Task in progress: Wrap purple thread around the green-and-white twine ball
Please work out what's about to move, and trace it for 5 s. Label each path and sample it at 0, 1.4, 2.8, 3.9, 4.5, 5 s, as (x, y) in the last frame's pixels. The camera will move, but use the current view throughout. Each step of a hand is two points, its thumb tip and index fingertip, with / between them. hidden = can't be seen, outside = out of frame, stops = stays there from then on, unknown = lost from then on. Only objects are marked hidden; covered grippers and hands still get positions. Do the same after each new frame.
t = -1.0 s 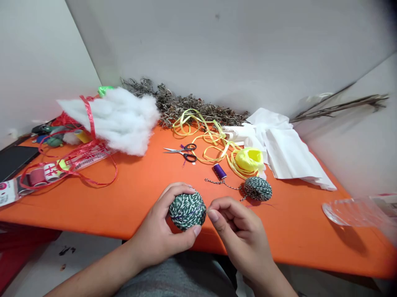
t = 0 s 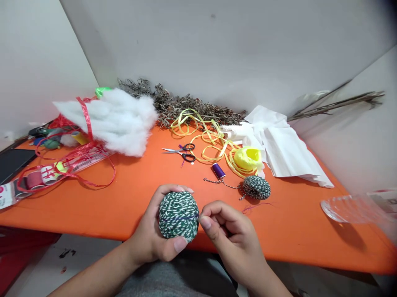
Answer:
green-and-white twine ball: (179, 216) (191, 231) (203, 247) (182, 226) (179, 226) (186, 213)
purple thread strand: (187, 218) (199, 230) (209, 239) (189, 229) (186, 231) (189, 217)
left hand: (188, 242)/(182, 193) (190, 253)/(194, 209) (189, 263)/(203, 229) (188, 253)/(186, 203) (180, 258)/(173, 207) (177, 234)/(179, 193)
right hand: (200, 216)/(199, 227) (204, 220)/(206, 228) (209, 217)/(210, 224) (204, 217)/(204, 228) (204, 218)/(203, 228) (210, 212)/(206, 220)

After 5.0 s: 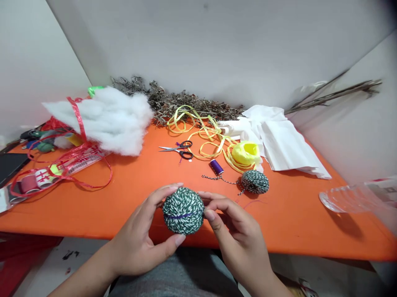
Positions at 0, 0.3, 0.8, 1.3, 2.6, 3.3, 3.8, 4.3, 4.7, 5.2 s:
green-and-white twine ball: (184, 211) (185, 210) (185, 210) (184, 209) (179, 215) (181, 208) (178, 210) (179, 210) (185, 201) (185, 197)
purple thread strand: (186, 215) (186, 215) (186, 215) (186, 213) (192, 217) (191, 214) (188, 215) (187, 214) (190, 202) (191, 199)
left hand: (176, 232)/(176, 191) (177, 231)/(184, 198) (177, 230)/(184, 199) (179, 231)/(181, 198) (186, 239)/(177, 194) (192, 223)/(179, 185) (180, 210)/(178, 185) (170, 209)/(178, 187) (170, 196)/(184, 187) (182, 206)/(178, 181)
right hand: (207, 209)/(203, 217) (209, 208)/(205, 216) (209, 208)/(206, 216) (206, 206)/(202, 212) (201, 214)/(198, 222) (202, 212)/(199, 218) (201, 212)/(197, 219) (201, 209)/(200, 219) (204, 205)/(200, 211) (205, 203)/(201, 207)

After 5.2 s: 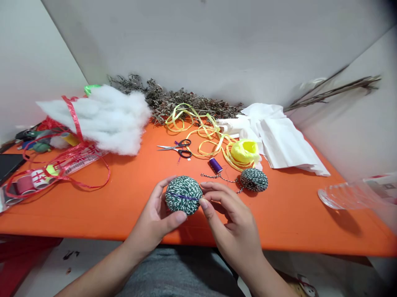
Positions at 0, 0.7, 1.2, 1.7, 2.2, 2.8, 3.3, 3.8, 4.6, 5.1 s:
green-and-white twine ball: (184, 196) (184, 195) (181, 196) (181, 197) (181, 199) (179, 199) (178, 198) (138, 175) hidden hidden
purple thread strand: (189, 198) (189, 199) (189, 203) (188, 200) (187, 203) (186, 203) (183, 202) (167, 184) (64, 161) outside
left hand: (181, 206)/(176, 180) (173, 199)/(176, 180) (183, 199)/(184, 183) (177, 194)/(181, 181) (170, 190)/(184, 188) (174, 195)/(184, 188) (187, 203)/(183, 189) (137, 171)/(140, 167) unknown
right hand: (203, 202)/(200, 205) (205, 198)/(201, 206) (199, 205)/(195, 211) (200, 202)/(196, 208) (198, 203)/(195, 209) (197, 204)/(194, 209) (195, 209)/(192, 214) (208, 195)/(203, 188) (237, 203)/(237, 205) (266, 205)/(267, 198)

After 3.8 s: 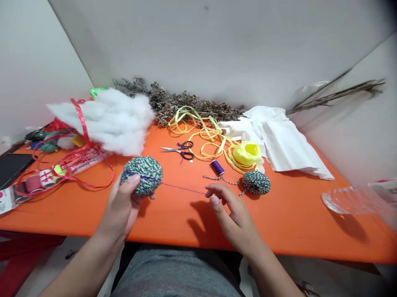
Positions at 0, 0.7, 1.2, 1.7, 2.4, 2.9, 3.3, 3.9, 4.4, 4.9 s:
green-and-white twine ball: (142, 176) hidden hidden hidden (160, 179) (162, 181) (172, 191) stops
purple thread strand: (171, 186) (72, 161) outside (59, 158) (160, 182) (171, 191) (170, 194) (172, 191) stops
right hand: (211, 197)/(205, 190) (239, 205)/(240, 207) (268, 208)/(269, 200) (291, 208)/(304, 192) (180, 203)/(176, 213) (194, 205)/(193, 217) (189, 207)/(189, 217) (197, 206)/(195, 215) (195, 204)/(193, 213) (195, 203)/(192, 213)

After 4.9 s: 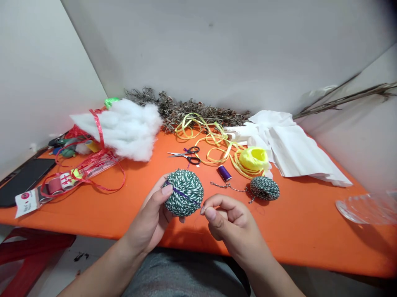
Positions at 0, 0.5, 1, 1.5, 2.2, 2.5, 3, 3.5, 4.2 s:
purple thread strand: (181, 194) (174, 191) (188, 202) (180, 190) (192, 197) (191, 196) (191, 197) (190, 196) (194, 200)
left hand: (174, 183)/(180, 181) (185, 191)/(182, 176) (180, 185)/(186, 187) (193, 193)/(192, 184) (181, 179)/(191, 179) (181, 181)/(191, 182) (183, 183)/(189, 182) (181, 182)/(188, 182) (191, 191)/(192, 188)
right hand: (204, 207)/(201, 217) (198, 208)/(196, 217) (195, 206)/(194, 216) (196, 206)/(195, 217) (196, 203)/(195, 212) (197, 202)/(197, 212) (198, 202)/(198, 213) stops

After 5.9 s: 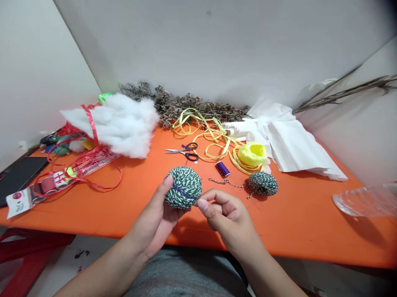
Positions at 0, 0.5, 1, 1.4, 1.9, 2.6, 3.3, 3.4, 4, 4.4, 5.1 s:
green-and-white twine ball: (183, 187) (182, 187) (183, 187) (182, 187) (182, 188) (183, 181) (188, 153) (188, 154) (188, 158) stops
purple thread strand: (185, 195) (184, 195) (184, 194) (184, 194) (184, 194) (190, 190) (191, 156) (191, 156) (191, 160) stops
left hand: (172, 174)/(183, 175) (170, 175)/(182, 175) (169, 177)/(180, 177) (168, 177)/(180, 178) (168, 177)/(181, 178) (180, 175)/(186, 170) (181, 146)/(190, 147) (181, 147)/(190, 148) (185, 152)/(189, 156) (188, 156)/(191, 159) (186, 151)/(191, 155)
right hand: (197, 198)/(197, 209) (198, 199)/(197, 211) (198, 197)/(198, 208) (198, 198)/(198, 208) (198, 198)/(198, 208) (196, 190)/(197, 200) (197, 155)/(197, 166) (197, 156)/(198, 168) stops

